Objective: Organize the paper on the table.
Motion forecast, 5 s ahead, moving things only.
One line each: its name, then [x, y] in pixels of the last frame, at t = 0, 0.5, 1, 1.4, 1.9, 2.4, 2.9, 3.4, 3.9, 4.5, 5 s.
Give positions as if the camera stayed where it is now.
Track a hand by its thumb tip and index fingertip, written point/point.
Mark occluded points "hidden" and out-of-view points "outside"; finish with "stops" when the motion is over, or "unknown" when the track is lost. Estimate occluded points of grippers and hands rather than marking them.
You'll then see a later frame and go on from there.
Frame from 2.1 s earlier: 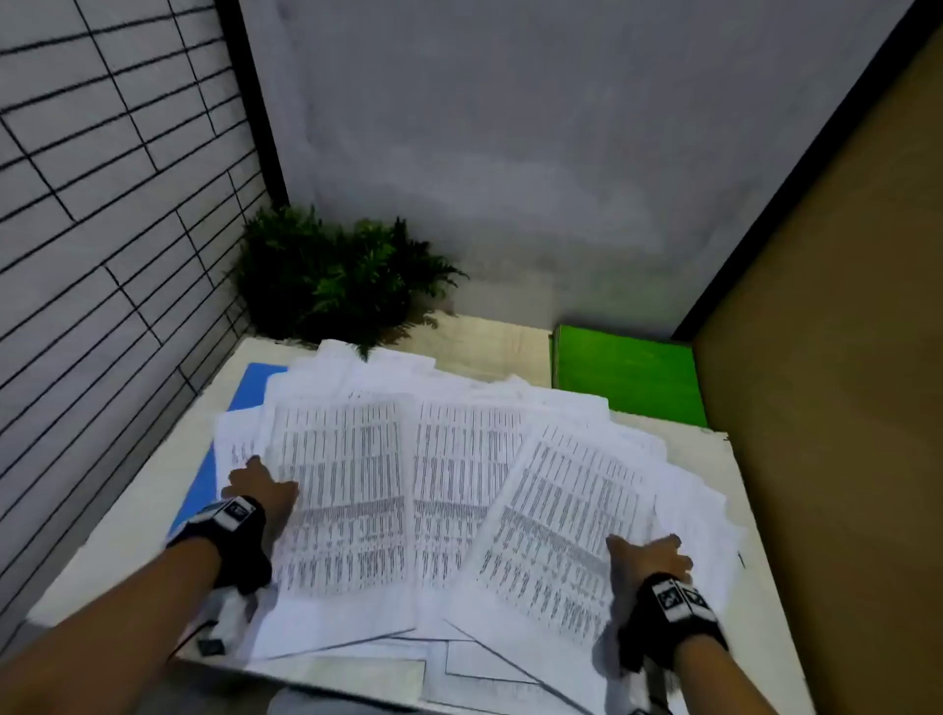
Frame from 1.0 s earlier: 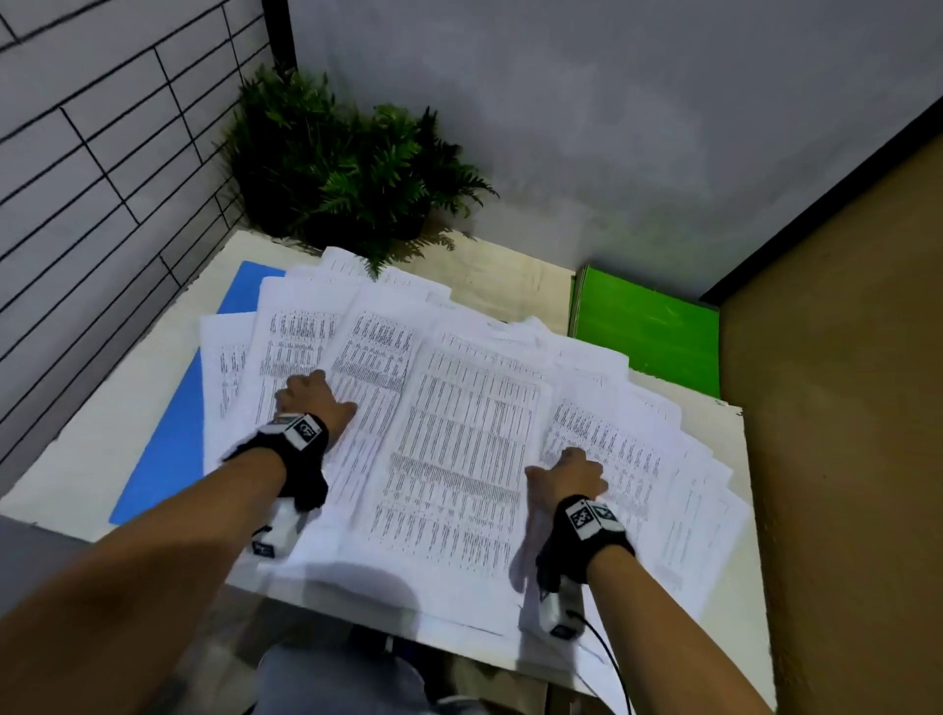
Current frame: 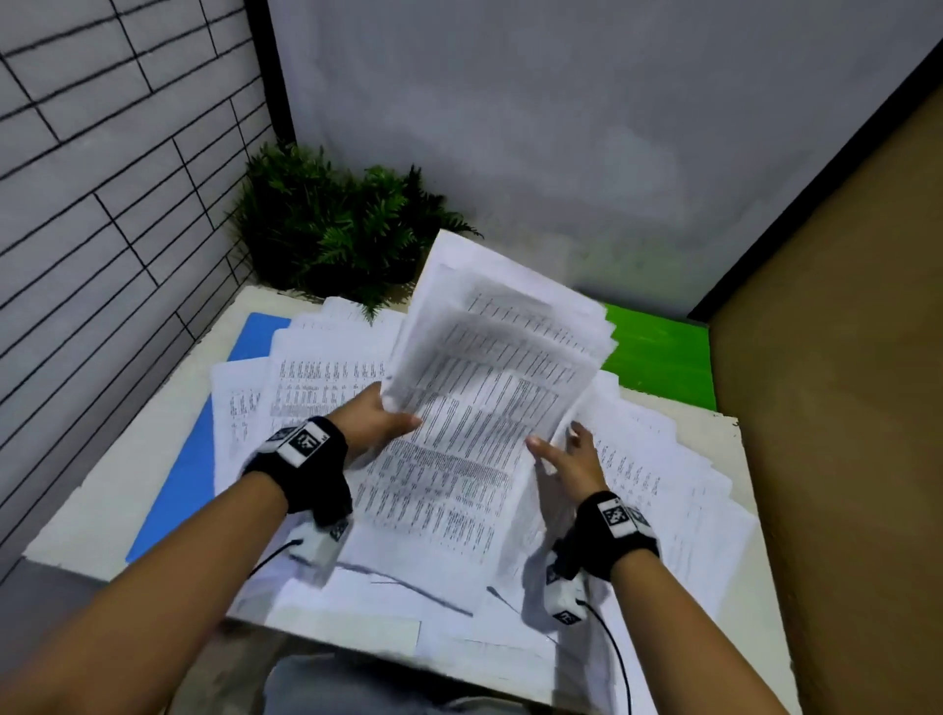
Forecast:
stack of printed paper sheets: [479, 420] [499, 309] [464, 414] [475, 409] [481, 422] [474, 423] [532, 413] [547, 442] [498, 410] stops
bunch of loose printed sheets: [700, 531] [700, 531] [703, 517] [701, 518] [710, 529] [802, 489] [614, 440] hidden hidden hidden hidden
bunch of loose printed sheets: [631, 475] [616, 492] [602, 509] [611, 528] [625, 518] [618, 520] [618, 520] [618, 520] [622, 504] [670, 500] outside
left hand: [424, 416]/[414, 397] [436, 371]/[422, 317] [416, 410]/[403, 427] [428, 399]/[419, 415] [438, 411]/[428, 417] [432, 411]/[421, 422] [520, 362]/[520, 371] [521, 424]/[501, 390] [450, 391]/[443, 408] [455, 400]/[446, 421] [457, 396]/[448, 409]
right hand: [534, 437]/[569, 419] [541, 364]/[556, 343] [633, 502]/[685, 513] [686, 544]/[696, 548] [708, 520]/[713, 520] [927, 494]/[914, 473] [712, 448]/[715, 428] [631, 424]/[664, 407] [691, 522]/[680, 533] [732, 514]/[743, 504] outside

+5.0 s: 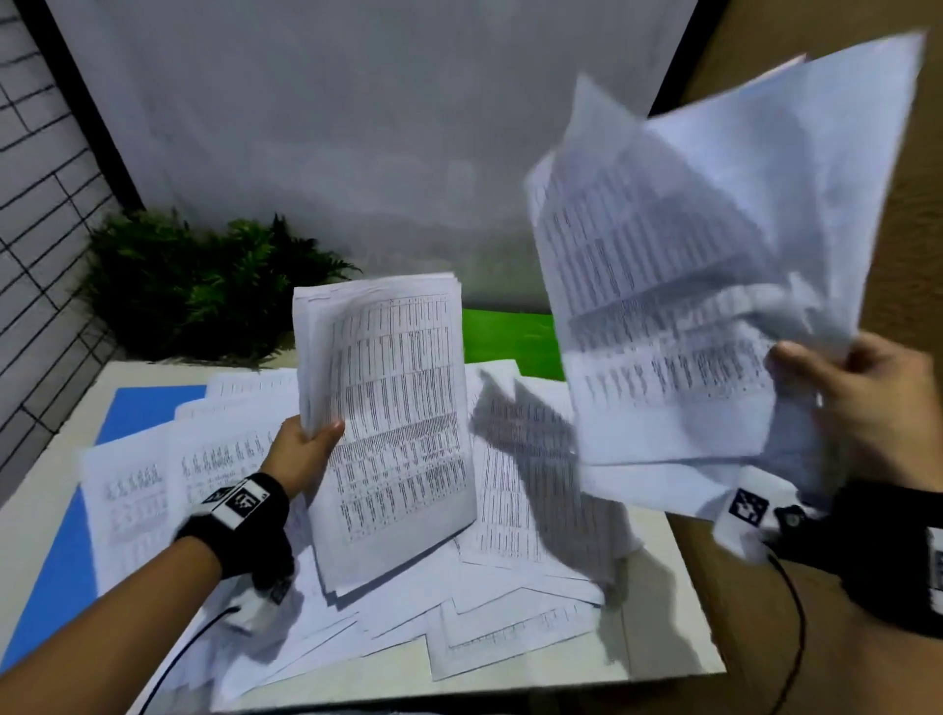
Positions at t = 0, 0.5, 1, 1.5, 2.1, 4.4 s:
stack of printed paper sheets: [387, 427] [442, 387] [422, 449] [412, 416] [363, 438] [394, 416]
bunch of loose printed sheets: [707, 295] [442, 372] hidden hidden hidden hidden
bunch of loose printed sheets: [538, 479] [538, 479] [538, 479] [537, 467] [530, 474] [475, 389]
left hand: [343, 418]/[337, 433] [357, 374]/[372, 404] [373, 439]/[371, 394] [368, 441]/[357, 452] [311, 438]/[301, 460] [297, 406]/[331, 419]
right hand: [768, 346]/[767, 334] [514, 426]/[518, 404] [477, 425]/[489, 402] [538, 481]/[585, 467] [563, 506]/[602, 498] [493, 451]/[492, 419]

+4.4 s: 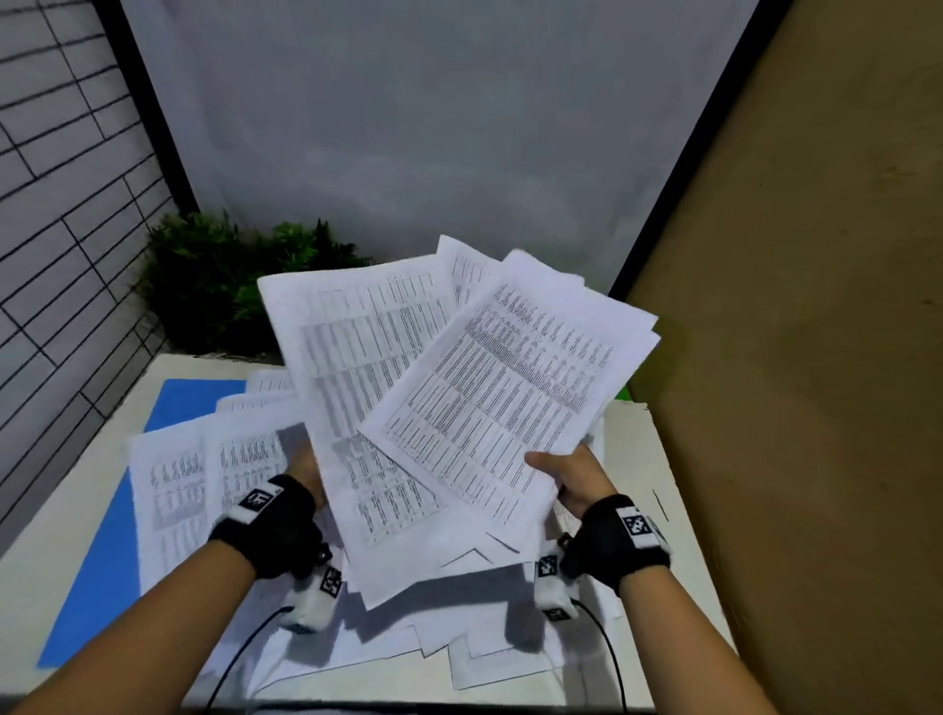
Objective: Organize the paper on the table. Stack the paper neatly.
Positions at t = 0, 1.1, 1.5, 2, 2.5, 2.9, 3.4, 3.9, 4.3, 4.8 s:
stack of printed paper sheets: [427, 420] [478, 435] [481, 423] [482, 421] [479, 400] [468, 425] [483, 395] [469, 426] [472, 425] [479, 404]
left hand: [336, 405]/[367, 420] [442, 430]/[432, 389] [438, 413]/[444, 358] [433, 391]/[432, 359] [433, 386]/[430, 345] [429, 411]/[431, 394] [429, 378]/[429, 365] [448, 410]/[436, 381] [446, 399]/[438, 382] [432, 390]/[429, 377]
right hand: [523, 461]/[523, 428] [517, 439]/[530, 409] [554, 378]/[562, 341] [606, 361]/[601, 340] [533, 392]/[559, 368] [520, 386]/[553, 307] [544, 385]/[558, 363] [431, 394]/[446, 301] [436, 382]/[427, 317] [528, 409]/[529, 392]

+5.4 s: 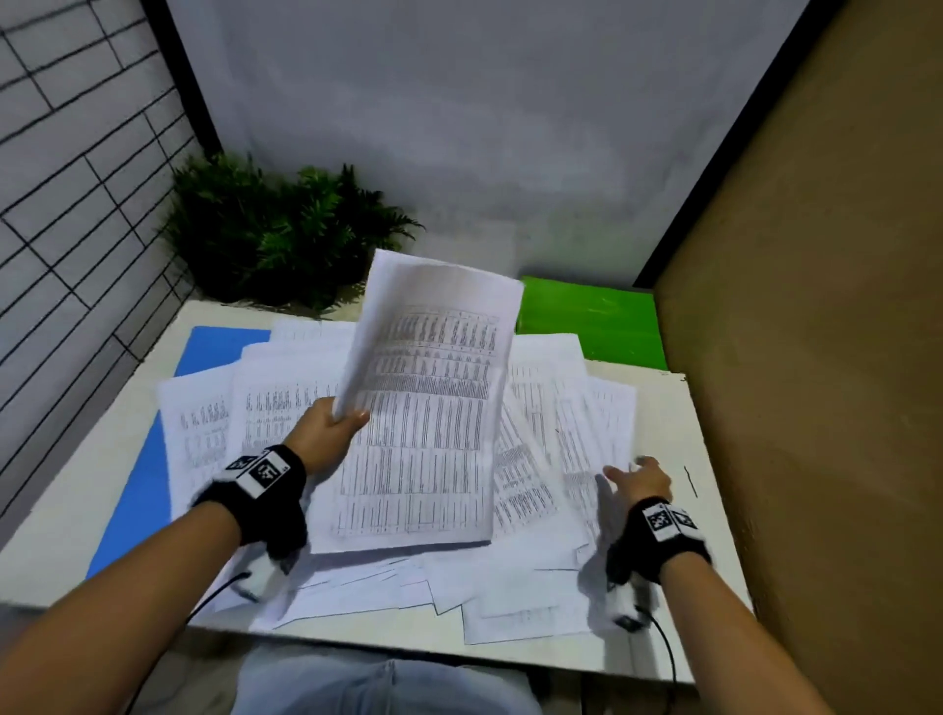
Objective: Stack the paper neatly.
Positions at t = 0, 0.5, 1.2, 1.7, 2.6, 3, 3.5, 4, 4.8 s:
stack of printed paper sheets: [420, 405] [398, 404] [411, 394] [451, 372] [485, 385] [493, 381] [488, 396] stops
bunch of loose printed sheets: [582, 450] [567, 416] [680, 382] [602, 342] hidden hidden hidden hidden hidden
left hand: [366, 411]/[354, 429] [344, 412]/[329, 432] [363, 402]/[351, 417] [441, 380]/[435, 375] [444, 329]/[425, 308] [445, 347]/[436, 330] [460, 371]/[451, 339] [446, 344]/[439, 338] [437, 361]/[448, 285]
right hand: [598, 469]/[628, 464] [607, 458]/[608, 462] [765, 393]/[768, 384] [677, 400]/[667, 385] [560, 362]/[571, 346] [590, 320]/[653, 270] [481, 358]/[504, 259] [482, 340]/[519, 240] [572, 373]/[577, 340]

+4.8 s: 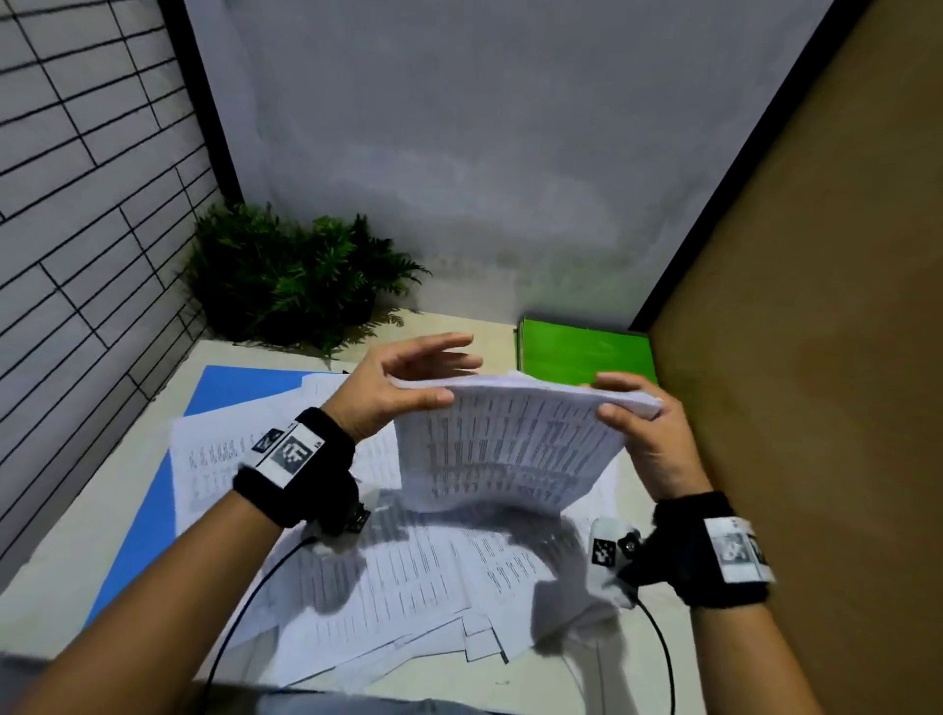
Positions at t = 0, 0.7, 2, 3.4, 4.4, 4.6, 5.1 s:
stack of printed paper sheets: [504, 442] [528, 456] [492, 432] [515, 423] [499, 391] [438, 399] [374, 416]
left hand: [464, 407]/[475, 337] [453, 325]/[483, 349] [457, 365]/[453, 357] [469, 375]/[465, 354] [443, 394]/[426, 409] [380, 405]/[376, 420] [328, 440]/[319, 456]
right hand: [586, 419]/[591, 387] [633, 366]/[623, 368] [495, 364]/[524, 284] [587, 389]/[597, 365] [546, 397]/[547, 379] [494, 508]/[499, 503] [580, 479]/[609, 482]

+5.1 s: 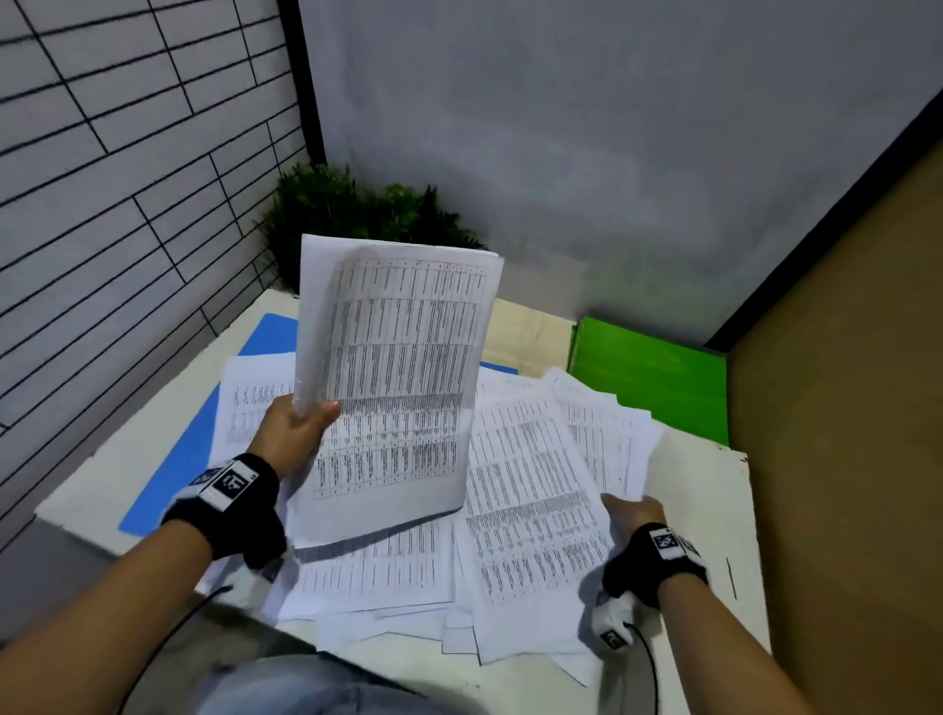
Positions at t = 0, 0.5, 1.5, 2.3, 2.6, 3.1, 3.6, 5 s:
stack of printed paper sheets: [390, 386] [405, 367] [411, 397] [563, 368] [549, 440] [561, 469] [549, 451] [549, 453]
bunch of loose printed sheets: [597, 450] [608, 422] [793, 412] [600, 368] hidden hidden hidden hidden
left hand: [341, 401]/[330, 415] [359, 374]/[348, 388] [366, 391]/[374, 380] [491, 377]/[489, 342] [494, 431]/[501, 375] [517, 459]/[524, 398] [509, 435]/[510, 385] [513, 426]/[511, 384]
right hand: [604, 497]/[639, 508] [649, 460]/[649, 468] [931, 448]/[929, 439] [646, 444]/[654, 437] [634, 447]/[656, 427] [675, 419]/[713, 376] [641, 404]/[682, 359] [646, 395]/[719, 333]

